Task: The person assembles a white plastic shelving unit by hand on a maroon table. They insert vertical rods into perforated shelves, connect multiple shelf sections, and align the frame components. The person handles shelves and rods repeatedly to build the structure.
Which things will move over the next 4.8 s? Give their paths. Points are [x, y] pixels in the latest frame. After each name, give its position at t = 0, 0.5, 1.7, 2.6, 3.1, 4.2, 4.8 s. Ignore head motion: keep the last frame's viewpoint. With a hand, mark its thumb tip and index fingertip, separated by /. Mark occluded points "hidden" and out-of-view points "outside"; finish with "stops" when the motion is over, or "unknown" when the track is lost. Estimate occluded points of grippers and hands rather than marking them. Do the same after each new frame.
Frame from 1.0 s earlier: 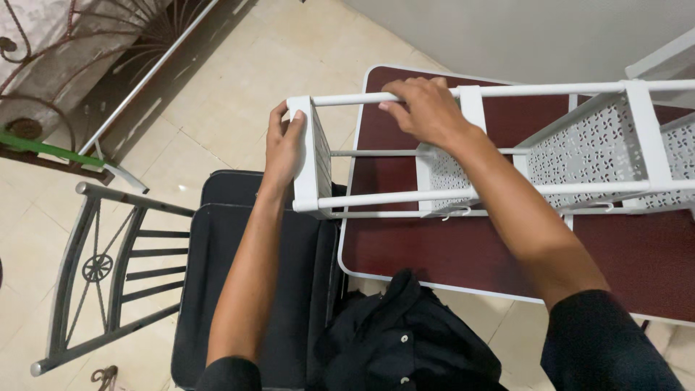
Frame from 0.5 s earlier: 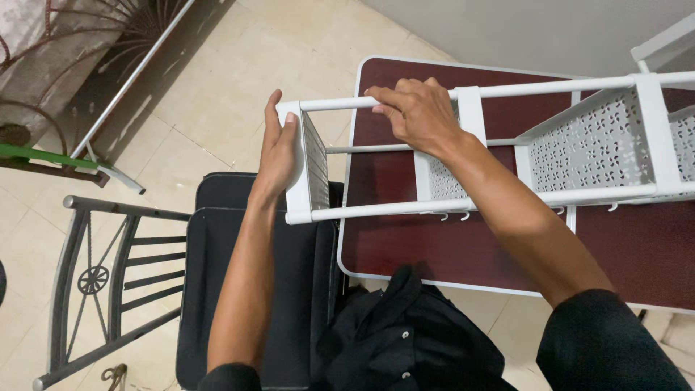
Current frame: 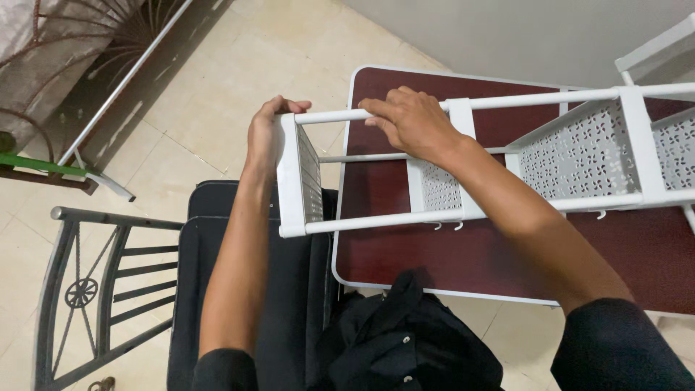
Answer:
white plastic shelving unit: [505, 161] [503, 157] [534, 174] [530, 190] [517, 187] [496, 210] [490, 171]
left hand: [272, 96]/[297, 112] [275, 82]/[307, 114] [246, 127]/[267, 115] [249, 216]/[273, 185] [302, 240]/[290, 224] [437, 234]/[430, 224] [441, 224]/[435, 214]
right hand: [369, 123]/[363, 108] [361, 120]/[358, 108] [533, 222]/[553, 173] [647, 212]/outside [651, 229]/[680, 203] [620, 225]/[662, 229] [646, 140]/[629, 172]

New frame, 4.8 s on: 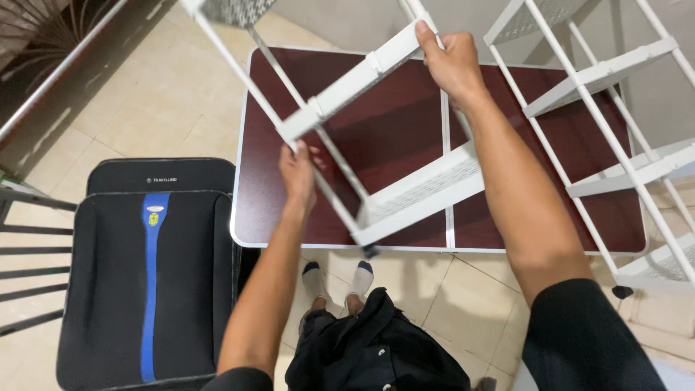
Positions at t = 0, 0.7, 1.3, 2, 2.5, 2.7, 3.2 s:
white plastic shelving unit: [326, 76] [306, 96] [313, 96] [342, 97] [371, 105] [378, 104] [379, 105]
white plastic shelving unit: [608, 125] [608, 125] [608, 125] [680, 131] outside outside outside
left hand: [304, 142]/[307, 140] [219, 82]/[214, 88] [233, 81]/[224, 75] [337, 182]/[313, 202] [362, 179]/[338, 206] [368, 176]/[344, 205] [376, 173]/[353, 198]
right hand: [417, 24]/[422, 62] [350, 152]/[335, 170] [336, 170]/[325, 185] [632, 224]/[647, 221] [643, 221]/[636, 219] [642, 221]/[639, 216] [637, 225]/[633, 223]

